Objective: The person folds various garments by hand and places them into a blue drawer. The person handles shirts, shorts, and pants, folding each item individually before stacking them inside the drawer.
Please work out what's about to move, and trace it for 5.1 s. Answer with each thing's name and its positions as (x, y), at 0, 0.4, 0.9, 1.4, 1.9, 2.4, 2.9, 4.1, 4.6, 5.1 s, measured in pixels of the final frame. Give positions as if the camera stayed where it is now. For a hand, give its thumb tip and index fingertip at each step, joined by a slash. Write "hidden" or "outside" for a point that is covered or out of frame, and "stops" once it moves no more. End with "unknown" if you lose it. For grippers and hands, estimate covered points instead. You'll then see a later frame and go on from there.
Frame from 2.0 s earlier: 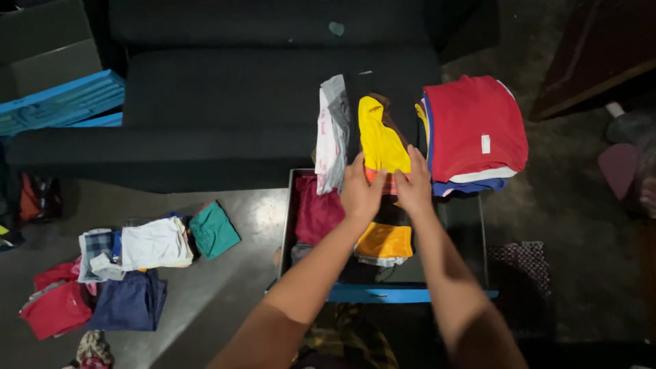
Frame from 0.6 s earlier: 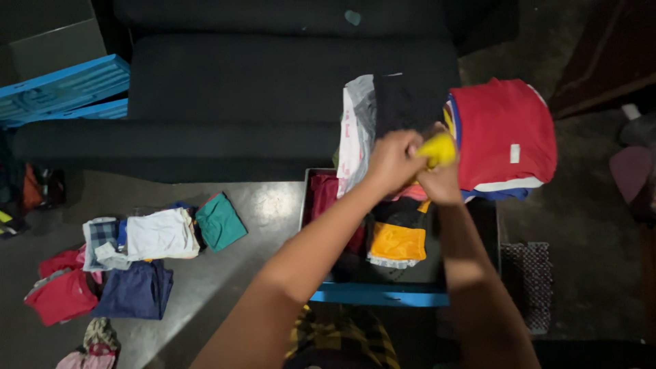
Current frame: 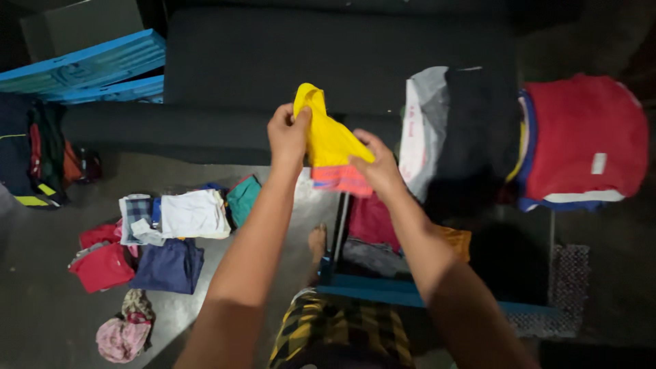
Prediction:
yellow underwear stack with orange waistbands: (331, 144) (334, 139) (345, 130) (356, 131) stops
black folded shorts: (480, 138) (480, 138) (480, 138) (480, 138) (481, 153) (503, 199) (534, 295) (462, 224) (465, 223) (472, 239)
left hand: (309, 111)/(302, 105) (333, 139)/(334, 117) (338, 118)/(339, 99) (426, 236)/(426, 219) (453, 209)/(433, 203) (494, 250)/(499, 253) (507, 314)/(509, 319) (452, 182)/(442, 172) (444, 185)/(440, 178) (474, 213)/(477, 210)
right hand: (351, 161)/(357, 134) (348, 164)/(345, 139) (355, 175)/(362, 146) (491, 214)/(498, 205) (482, 229)/(476, 220) (554, 248)/(522, 221) (574, 314)/(556, 292) (468, 241)/(490, 225) (461, 237)/(466, 221) (493, 174)/(522, 153)

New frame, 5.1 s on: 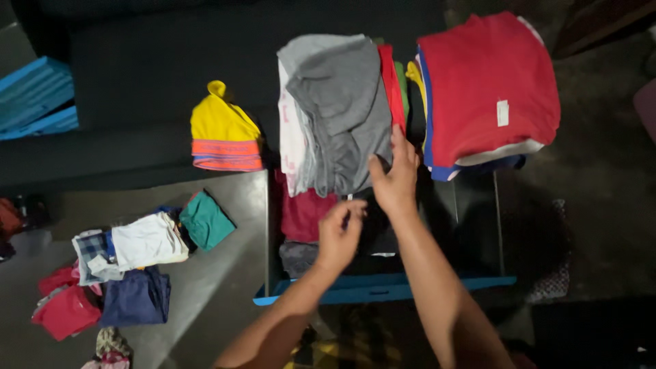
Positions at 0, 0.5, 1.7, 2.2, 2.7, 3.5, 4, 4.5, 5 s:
gray folded shorts: (340, 113) (344, 123) (346, 130) (354, 184) (401, 262) (391, 208) (383, 242) stops
red shorts with white band: (392, 90) (392, 90) (392, 90) (392, 90) (392, 90) (392, 90) (392, 90) (346, 135) (350, 142)
left hand: (358, 208)/(362, 203) (315, 190)/(320, 182) (323, 151)/(314, 120) (297, 180)/(293, 156) (389, 264)/(386, 240) (365, 212)/(367, 182) (362, 207)/(353, 192) (310, 195)/(303, 197) (329, 197)/(322, 196)
right hand: (372, 157)/(395, 127) (370, 149)/(388, 134) (357, 147)/(372, 128) (375, 188)/(365, 177) (421, 247)/(412, 247) (378, 238)/(381, 212) (387, 206)/(389, 201) (354, 211)/(348, 210) (377, 189)/(350, 185)

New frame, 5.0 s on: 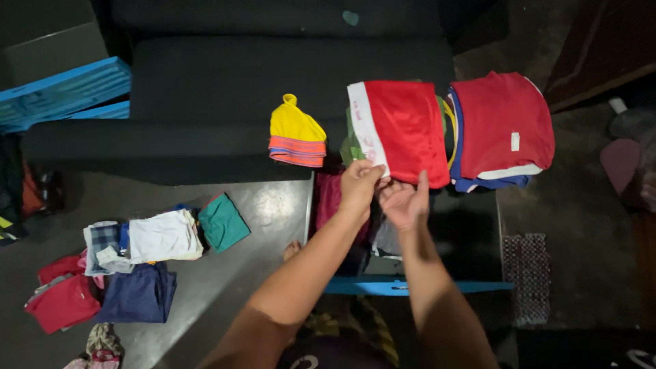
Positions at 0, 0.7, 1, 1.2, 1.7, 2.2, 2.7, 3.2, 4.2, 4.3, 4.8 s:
red shorts with white band: (400, 131) (390, 142) (308, 113) (264, 113) (254, 150) (265, 141) stops
green shorts with white stripe: (351, 144) (351, 144) (351, 144) (351, 144) (351, 144) (351, 144) (473, 157) (490, 161) (534, 229) (531, 227) (521, 208)
left hand: (382, 168)/(375, 167) (352, 141)/(356, 124) (238, 130)/(251, 105) (202, 154)/(209, 123) (273, 179)/(272, 147) (342, 198)/(348, 174) (408, 189)/(390, 166) (435, 181)/(424, 165) (463, 250)/(468, 236) (469, 248)/(469, 233) (476, 184)/(481, 174)
right hand: (420, 171)/(395, 167) (428, 161)/(416, 144) (358, 128)/(347, 111) (314, 146)/(300, 134) (306, 186)/(300, 185) (388, 197)/(381, 194) (454, 201)/(446, 196) (461, 200)/(468, 197) (517, 248)/(514, 241) (521, 239)/(521, 232) (503, 230)/(499, 225)

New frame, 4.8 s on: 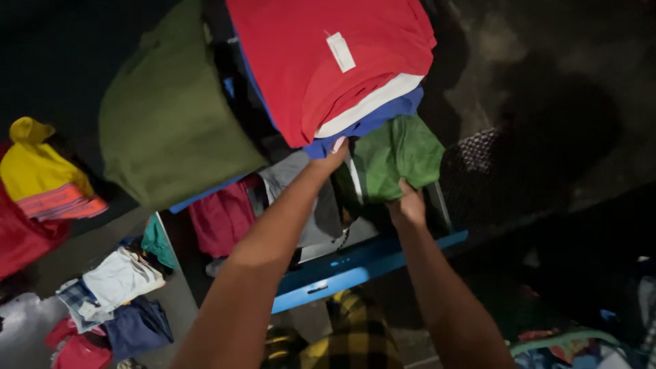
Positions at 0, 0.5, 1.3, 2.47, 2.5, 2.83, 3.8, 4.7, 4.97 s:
green shorts with white stripe: (394, 159) (376, 153) (345, 183) stops
olive green shorts: (172, 118) (172, 118) (172, 118) (213, 124) (213, 125) (220, 153) (291, 279) (278, 238) (272, 230)
left hand: (341, 137)/(344, 118) (356, 194)/(355, 179) (311, 216)/(312, 204) (185, 221)/(178, 201) (181, 222)/(177, 203) (153, 289)/(158, 256) (160, 283)/(209, 268) (145, 251)/(202, 241) (181, 267)/(170, 218)
right hand: (403, 177)/(401, 167) (395, 172)/(393, 177) (315, 196)/(318, 188) (259, 179)/(252, 163) (262, 180)/(254, 163) (298, 223)/(271, 205) (324, 284)/(319, 277) (299, 265)/(296, 247) (303, 254)/(306, 240)

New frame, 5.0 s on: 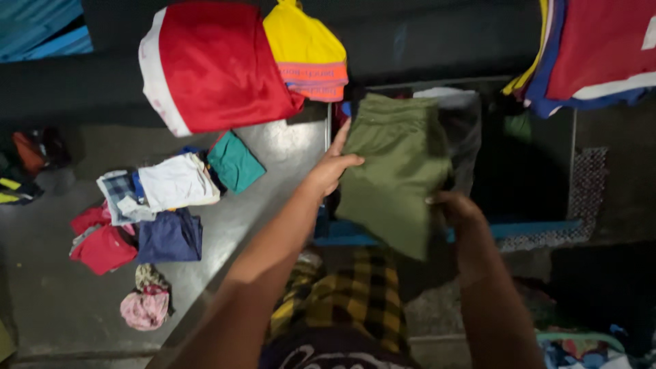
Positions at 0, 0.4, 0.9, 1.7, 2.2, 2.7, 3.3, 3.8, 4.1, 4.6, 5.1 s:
red shorts with white band: (213, 68) (213, 68) (213, 68) (213, 68) (213, 68) (205, 80) (136, 102) (408, 249) (466, 312) (642, 341) (615, 239)
olive green shorts: (394, 172) (380, 175) (368, 162) (370, 162) (368, 157) stops
left hand: (360, 161)/(353, 120) (358, 180)/(340, 145) (355, 164)/(379, 131) (359, 175)/(380, 136) (359, 164)/(366, 142) (207, 119)/(222, 116) (146, 68)/(140, 45) (324, 183)/(343, 156) (452, 252)/(493, 252) (521, 267)/(556, 265) (521, 197)/(510, 184)
right hand: (428, 197)/(424, 190) (398, 180)/(411, 172) (373, 197)/(393, 173) (374, 207)/(373, 172) (351, 177)/(348, 151) (257, 163)/(253, 125) (226, 96)/(205, 54) (438, 267)/(417, 207) (477, 323)/(454, 280) outside/(655, 322) outside/(654, 226)

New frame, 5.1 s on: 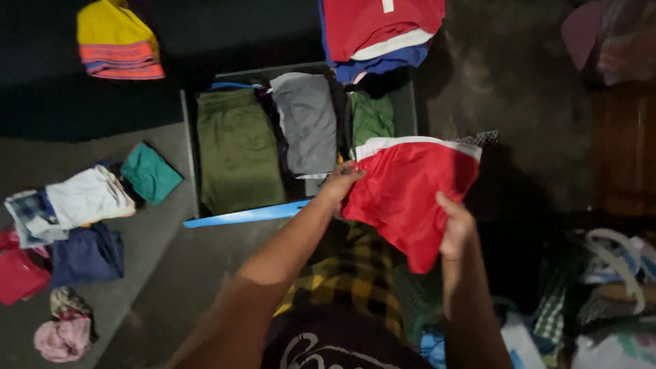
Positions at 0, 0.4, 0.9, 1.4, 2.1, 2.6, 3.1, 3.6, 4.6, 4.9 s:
red shorts with white band: (412, 195) (464, 137) (469, 118) (461, 119) (397, 118) (395, 119) (391, 120) (378, 76) stops
green shorts with white stripe: (372, 118) (372, 118) (383, 115) (380, 154) (339, 143) (357, 149) (361, 153) (373, 143) (410, 118) (390, 125)
left hand: (362, 172)/(359, 163) (384, 164)/(379, 154) (380, 150)/(384, 131) (375, 161)/(379, 161) (321, 160)/(330, 145) (344, 164)/(355, 150) (349, 166)/(359, 153) (368, 159)/(376, 152) (383, 133)/(393, 128) (358, 131)/(368, 113)
right hand: (442, 193)/(429, 178) (468, 151)/(464, 137) (485, 138)/(472, 131) (471, 137)/(462, 129) (399, 139)/(388, 131) (407, 148)/(403, 146) (410, 142)/(399, 143) (421, 152)/(406, 156) (420, 145)/(411, 134) (398, 144)/(390, 143)

